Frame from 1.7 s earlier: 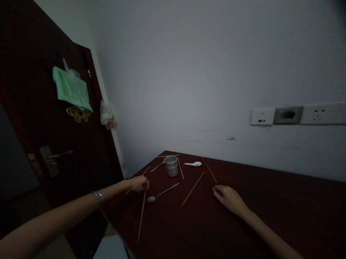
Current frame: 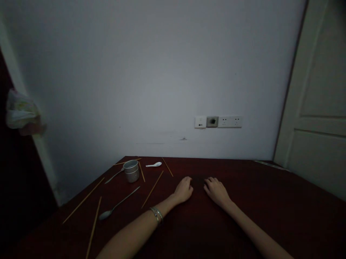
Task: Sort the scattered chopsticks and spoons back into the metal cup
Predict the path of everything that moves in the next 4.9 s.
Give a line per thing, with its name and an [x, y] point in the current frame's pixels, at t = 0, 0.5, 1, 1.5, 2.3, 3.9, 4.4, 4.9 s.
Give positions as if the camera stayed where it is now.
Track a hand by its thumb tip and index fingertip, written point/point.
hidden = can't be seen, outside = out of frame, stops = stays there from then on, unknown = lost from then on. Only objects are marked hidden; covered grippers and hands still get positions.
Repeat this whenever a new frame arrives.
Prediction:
wooden chopstick: [85, 199] [85, 199] [85, 199] [85, 199] [85, 199] hidden [94, 147] [172, 162]
wooden chopstick: [94, 227] [94, 227] [94, 227] [94, 227] [94, 227] [88, 237] [122, 200] [189, 167]
left hand: [191, 187]/[193, 181] [191, 184]/[192, 181] [191, 183]/[191, 180] [191, 184]/[192, 180] [184, 181]/[189, 178] unknown
right hand: [205, 184]/[205, 182] [221, 190]/[222, 186] [223, 191]/[223, 186] [222, 191]/[223, 186] [203, 194]/[200, 189] [86, 243]/[89, 239] [123, 196]/[126, 197] [188, 168]/[191, 172]

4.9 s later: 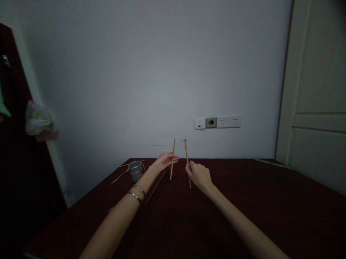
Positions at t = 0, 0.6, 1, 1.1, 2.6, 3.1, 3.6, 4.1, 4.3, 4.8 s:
wooden chopstick: [172, 160] [194, 173] [194, 176] [193, 174] [191, 187] [188, 191] [186, 194] [184, 197] stops
wooden chopstick: [188, 164] [197, 175] [196, 177] [196, 177] [193, 190] [190, 194] [188, 197] stops
left hand: [176, 157]/[175, 154] [195, 169]/[194, 166] [196, 173]/[196, 169] [196, 172]/[196, 169] [195, 181]/[193, 183] [192, 183]/[188, 186] [190, 186]/[188, 188] [189, 190]/[188, 190] [189, 189]/[188, 190] [184, 176]/[181, 180]
right hand: [188, 165]/[191, 169] [198, 174]/[199, 178] [197, 177]/[199, 184] [199, 174]/[200, 181] [189, 170]/[191, 171] [186, 173]/[189, 175] [186, 175]/[188, 177] [190, 173]/[192, 174] stops

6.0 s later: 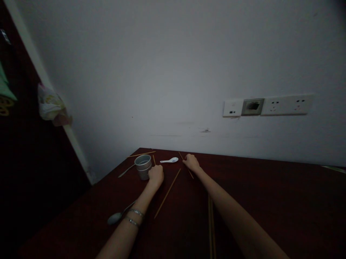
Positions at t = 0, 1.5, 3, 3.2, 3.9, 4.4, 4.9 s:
wooden chopstick: [156, 167] [183, 159] [233, 175] [233, 178] [225, 186] [223, 191] [225, 199]
wooden chopstick: [186, 165] [200, 160] [237, 175] [237, 177] [228, 185] [226, 190] [229, 201]
left hand: [160, 171]/[160, 171] [183, 160]/[182, 162] [234, 186]/[229, 191] [236, 188]/[229, 194] [222, 161]/[219, 165] [224, 166]/[220, 169] [228, 175]/[223, 176]
right hand: [184, 161]/[185, 160] [198, 153]/[196, 155] [229, 166]/[227, 164] [228, 168]/[227, 165] [219, 175]/[220, 172] [219, 178]/[219, 177] [222, 186]/[223, 187]

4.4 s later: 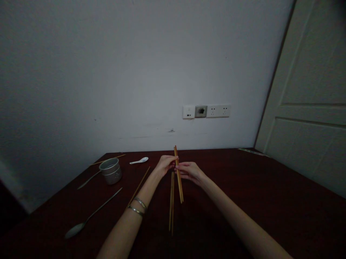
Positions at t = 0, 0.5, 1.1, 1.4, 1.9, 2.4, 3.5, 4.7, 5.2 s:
wooden chopstick: [178, 175] [180, 180] [181, 197] [180, 199] [180, 201] [181, 202] stops
wooden chopstick: [180, 173] [181, 180] [183, 197] [182, 198] [183, 200] stops
left hand: [180, 157]/[178, 160] [183, 163]/[181, 165] [169, 163]/[170, 168] [168, 166]/[169, 170] [168, 166]/[168, 171] [168, 167]/[168, 170] [143, 131]/[147, 133] [107, 162]/[104, 163] [102, 161]/[101, 162]
right hand: [176, 166]/[177, 166] [178, 172]/[179, 173] [177, 190]/[182, 184] [177, 192]/[180, 184] [177, 196]/[181, 190] [177, 196]/[182, 190] [163, 177]/[162, 179] [142, 180]/[140, 181] [143, 179]/[140, 177]

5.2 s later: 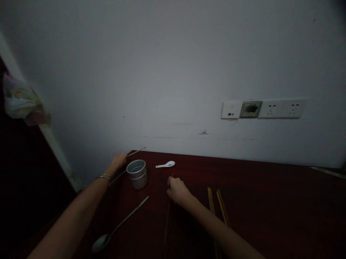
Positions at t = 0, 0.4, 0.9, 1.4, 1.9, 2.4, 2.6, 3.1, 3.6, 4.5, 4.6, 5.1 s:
wooden chopstick: [131, 154] [114, 119] [194, 126] [240, 186] [242, 194] [245, 199] [246, 200] [246, 201] [246, 203] [250, 249] [250, 249] [251, 253]
wooden chopstick: [169, 206] [179, 201] [248, 200] [259, 201] [252, 202] [251, 203] [251, 203] [254, 205] [253, 208] [257, 253] [257, 254] [257, 258]
left hand: [129, 158]/[128, 160] [117, 130]/[116, 130] [191, 134]/[190, 135] [244, 190]/[240, 191] [246, 198]/[243, 200] [251, 204]/[246, 204] [252, 205]/[246, 204] [252, 205]/[246, 205] [251, 204]/[247, 206] [202, 183]/[200, 187] [207, 189]/[203, 194] [216, 206]/[209, 213]
right hand: [172, 190]/[169, 186] [178, 180]/[180, 168] [229, 169]/[227, 169] [245, 175]/[245, 174] [241, 180]/[243, 179] [240, 180]/[242, 179] [240, 180]/[242, 179] [240, 181]/[241, 181] [238, 183]/[239, 182] [241, 221]/[246, 222] [241, 223]/[246, 223] [242, 230]/[246, 227]

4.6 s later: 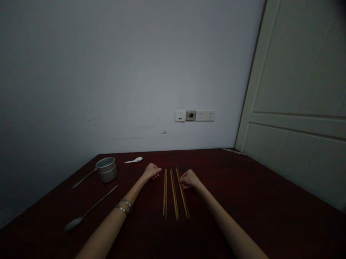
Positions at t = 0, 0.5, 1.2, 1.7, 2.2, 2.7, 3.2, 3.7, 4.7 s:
left hand: [163, 169]/[160, 173] [167, 177]/[162, 181] [167, 179]/[164, 182] [167, 178]/[164, 182] [162, 170]/[161, 172] [163, 175]/[162, 179] [171, 170]/[170, 171] [171, 172]/[169, 171] [165, 167]/[165, 169]

